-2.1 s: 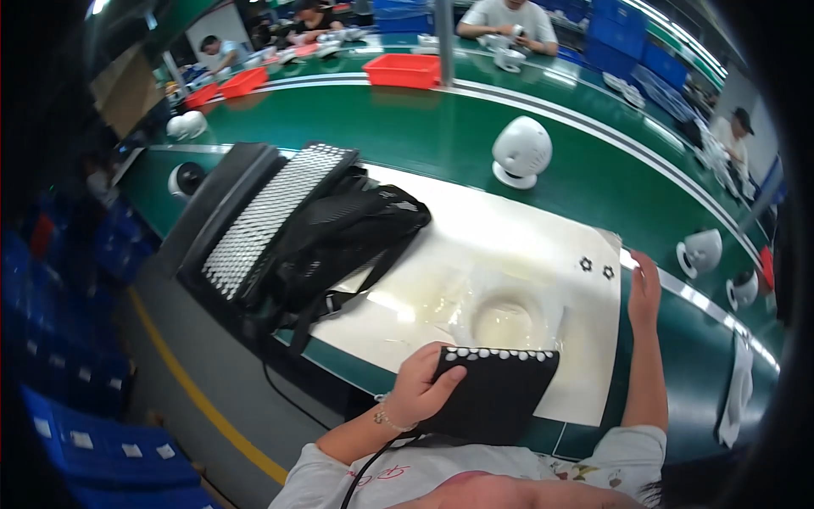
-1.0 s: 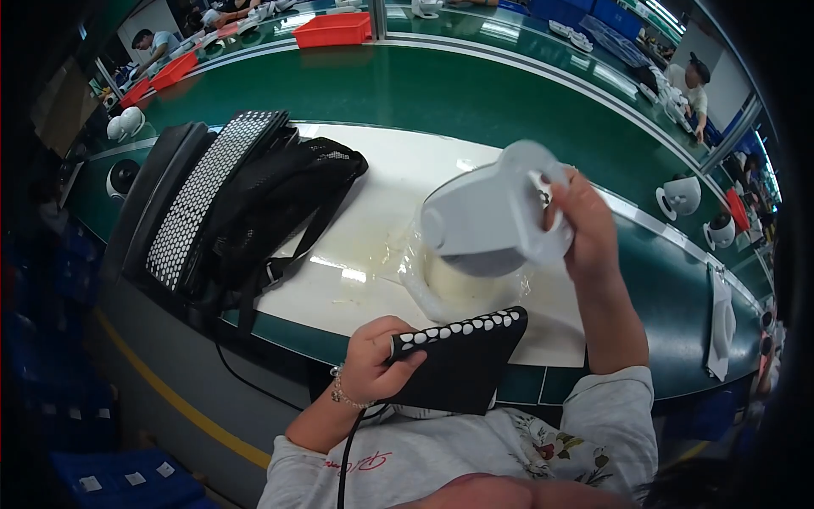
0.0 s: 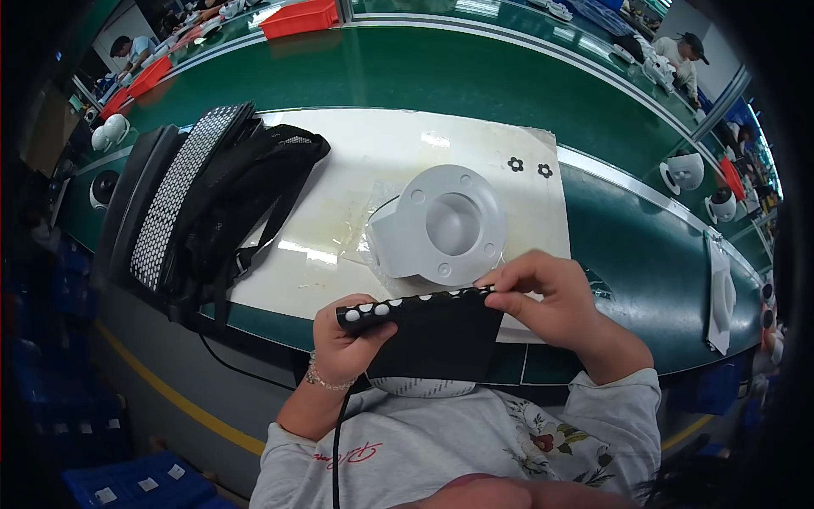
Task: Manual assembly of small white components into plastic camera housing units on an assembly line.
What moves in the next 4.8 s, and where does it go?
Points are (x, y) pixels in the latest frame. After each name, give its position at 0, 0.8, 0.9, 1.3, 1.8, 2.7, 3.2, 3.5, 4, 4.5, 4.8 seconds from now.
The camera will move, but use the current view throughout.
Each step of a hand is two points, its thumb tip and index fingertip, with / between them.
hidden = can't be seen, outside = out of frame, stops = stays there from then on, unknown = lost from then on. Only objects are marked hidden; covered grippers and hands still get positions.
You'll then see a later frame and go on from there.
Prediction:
black sheet of adhesive pads: (426, 335) (428, 345) (426, 342) (453, 344) (457, 347) (457, 349) (450, 348) (451, 348) (445, 348) (453, 343) (449, 341)
left hand: (392, 321)/(381, 316) (402, 335)/(390, 329) (403, 334)/(392, 327) (427, 330)/(414, 320) (428, 332)/(421, 318) (429, 332)/(422, 317) (428, 331)/(414, 318) (428, 329)/(408, 321) (425, 333)/(410, 322) (427, 334)/(408, 323) (423, 326)/(390, 333)
right hand: (492, 309)/(496, 282) (466, 327)/(481, 335) (473, 312)/(509, 291) (483, 177)/(499, 89) (471, 205)/(467, 137) (442, 202)/(435, 140) (468, 264)/(464, 251) (460, 273)/(460, 271) (468, 312)/(464, 281) (496, 261)/(499, 251) (497, 267)/(497, 254)

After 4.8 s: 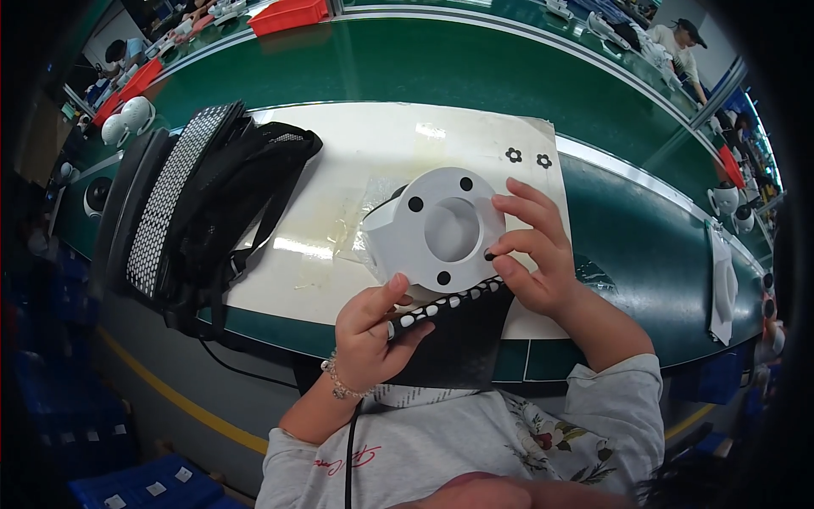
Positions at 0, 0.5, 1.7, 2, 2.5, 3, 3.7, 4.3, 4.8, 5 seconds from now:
black sheet of adhesive pads: (450, 338) (451, 334) (441, 337) (419, 327) (411, 335) stops
left hand: (423, 324)/(389, 332) (421, 321)/(395, 325) (405, 327)/(405, 304) (385, 322)/(376, 287) (372, 335)/(353, 303) (371, 336)/(352, 299) (377, 335)/(358, 298) stops
right hand: (497, 262)/(497, 249) (513, 225)/(498, 206) (576, 143)/(571, 137) (567, 160)/(563, 154) (557, 167)/(555, 165) (551, 174)/(550, 170) stops

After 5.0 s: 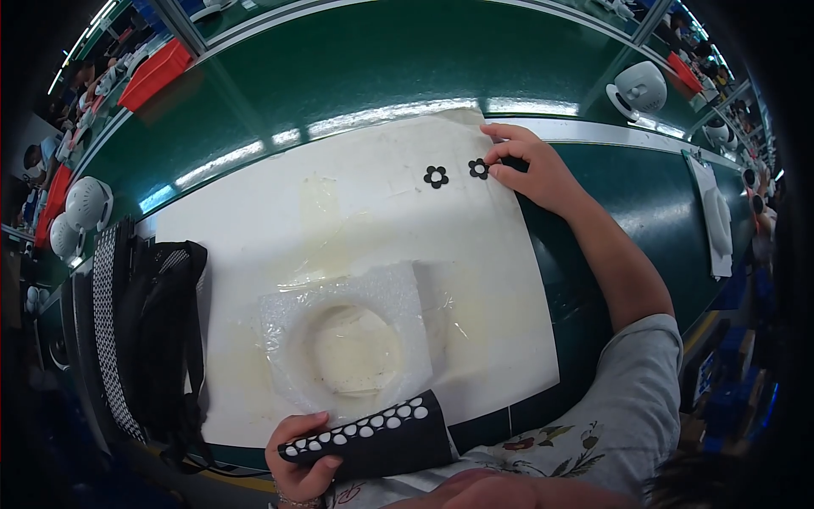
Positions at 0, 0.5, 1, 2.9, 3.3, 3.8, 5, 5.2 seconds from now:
right hand: (498, 171)/(492, 162) (497, 171)/(491, 164) (496, 173)/(491, 166) (504, 172)/(494, 176) (502, 173)/(491, 174) (501, 175)/(492, 173) (502, 188)/(493, 179) (516, 415)/(490, 410)

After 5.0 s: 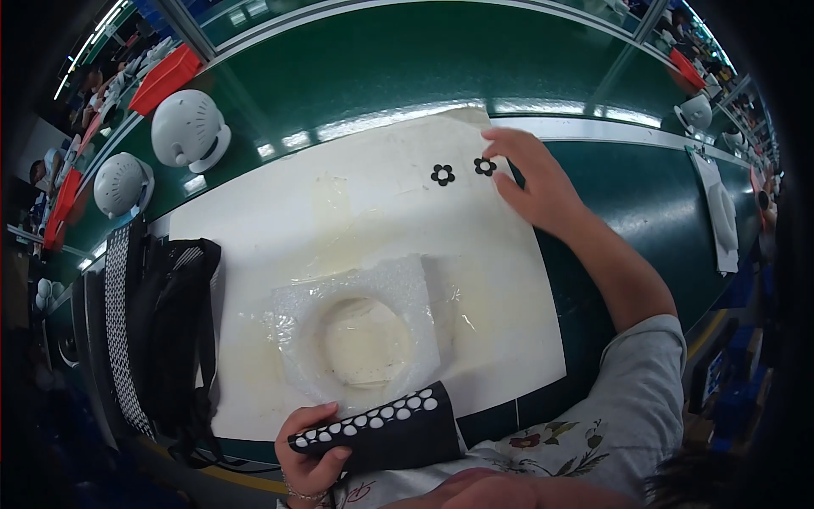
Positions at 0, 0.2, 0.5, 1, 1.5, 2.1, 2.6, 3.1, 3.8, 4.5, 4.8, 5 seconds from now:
black sheet of adhesive pads: (387, 430) (386, 432) (384, 429) (365, 443) (356, 442) (354, 443) (371, 456) (355, 481) (356, 477) (362, 478) (383, 456) (400, 451)
white camera housing: (189, 130) (189, 130) (189, 130) (189, 130) (189, 130) (289, 97) (322, 384) (341, 355) stops
left hand: (351, 452)/(325, 408) (352, 447)/(326, 407) (349, 436)/(332, 405) (336, 433)/(324, 414) (330, 432)/(317, 415) (323, 431)/(312, 420) (344, 462)/(327, 456) (340, 464)/(320, 459) (342, 454)/(330, 457) (352, 453)/(344, 450) (357, 452)/(347, 447) (367, 444)/(354, 443)
right hand: (504, 184)/(495, 175) (521, 397)/(496, 391) outside outside (248, 207)/(257, 179) (299, 117)/(306, 96) (319, 330)/(306, 277) (400, 460)/(367, 461) (399, 461)/(377, 493) (388, 455)/(346, 498) (398, 454)/(356, 496) (350, 340)/(303, 204)

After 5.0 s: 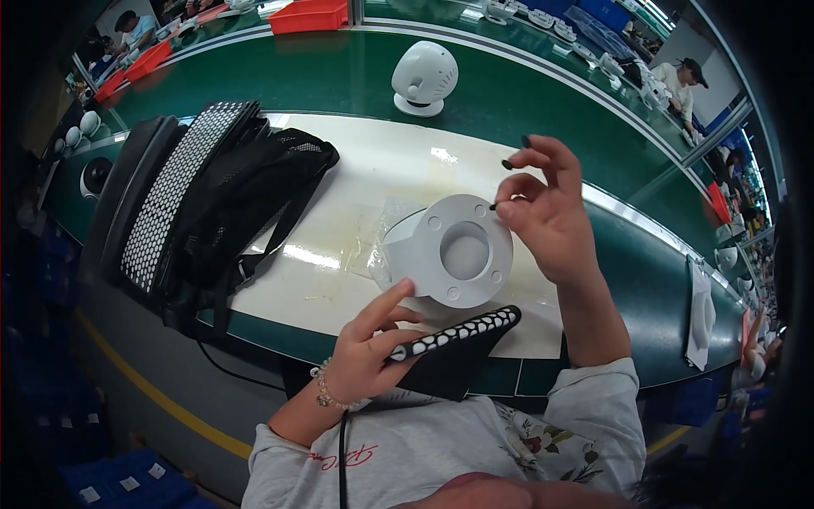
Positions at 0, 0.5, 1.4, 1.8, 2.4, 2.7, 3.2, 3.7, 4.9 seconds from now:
white camera housing: (449, 252) (449, 252) (449, 252) (449, 252) (449, 252) (449, 252) (449, 252) (449, 252) (505, 142)
left hand: (417, 349)/(416, 336) (418, 342)/(419, 328) (421, 341)/(420, 323) (422, 340)/(422, 322) (425, 337)/(422, 318) (424, 336)/(418, 318) (412, 342)/(421, 327) (421, 336)/(413, 322) (411, 340)/(400, 332)
right hand: (503, 215)/(527, 139) (500, 226)/(499, 160) (450, 225)/(449, 185) (473, 283)/(455, 244) (464, 298)/(462, 288) (462, 325)/(462, 286) (456, 343)/(453, 341) (512, 280)/(509, 275) (540, 147)/(526, 138)

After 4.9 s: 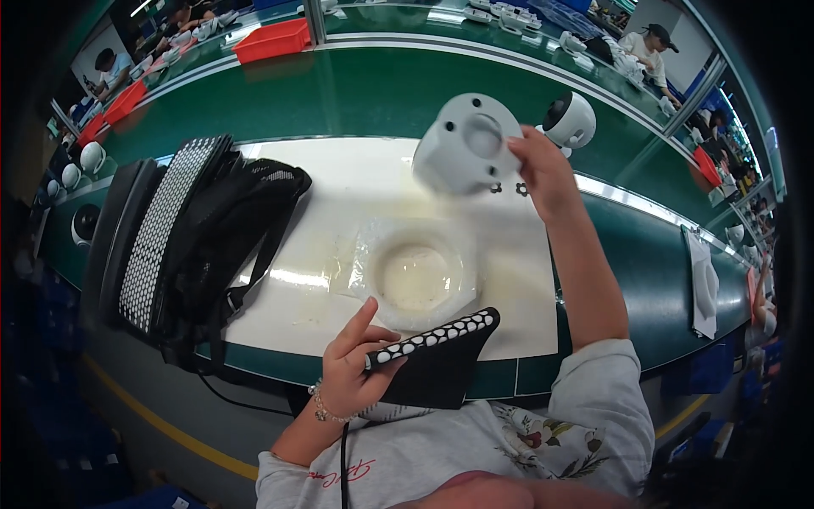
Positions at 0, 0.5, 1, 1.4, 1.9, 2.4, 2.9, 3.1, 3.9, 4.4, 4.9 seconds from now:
black sheet of adhesive pads: (432, 363) (432, 356) (430, 357) (434, 363) (422, 368) (416, 367) (416, 359) (416, 360) (436, 365) stops
white camera housing: (467, 145) (548, 97) stops
white camera housing: (570, 122) (570, 122) (595, 151) (465, 228) (431, 268) stops
left hand: (401, 355)/(388, 348) (397, 352)/(386, 344) (398, 350)/(399, 326) (405, 358)/(402, 339) (393, 362)/(383, 359) (392, 365)/(374, 358) (388, 361)/(374, 351) (389, 361)/(377, 350) (412, 366)/(398, 355) (412, 362)/(388, 351) (414, 355)/(391, 352)
right hand: (510, 142)/(496, 135) (516, 138)/(520, 133) (586, 144)/(597, 139) (505, 184)/(488, 150) (478, 349)/(494, 326) (471, 343)/(475, 342) (481, 328)/(504, 335) (480, 339)/(501, 356) (472, 235)/(501, 164) (465, 226)/(472, 154) (430, 246)/(418, 192)

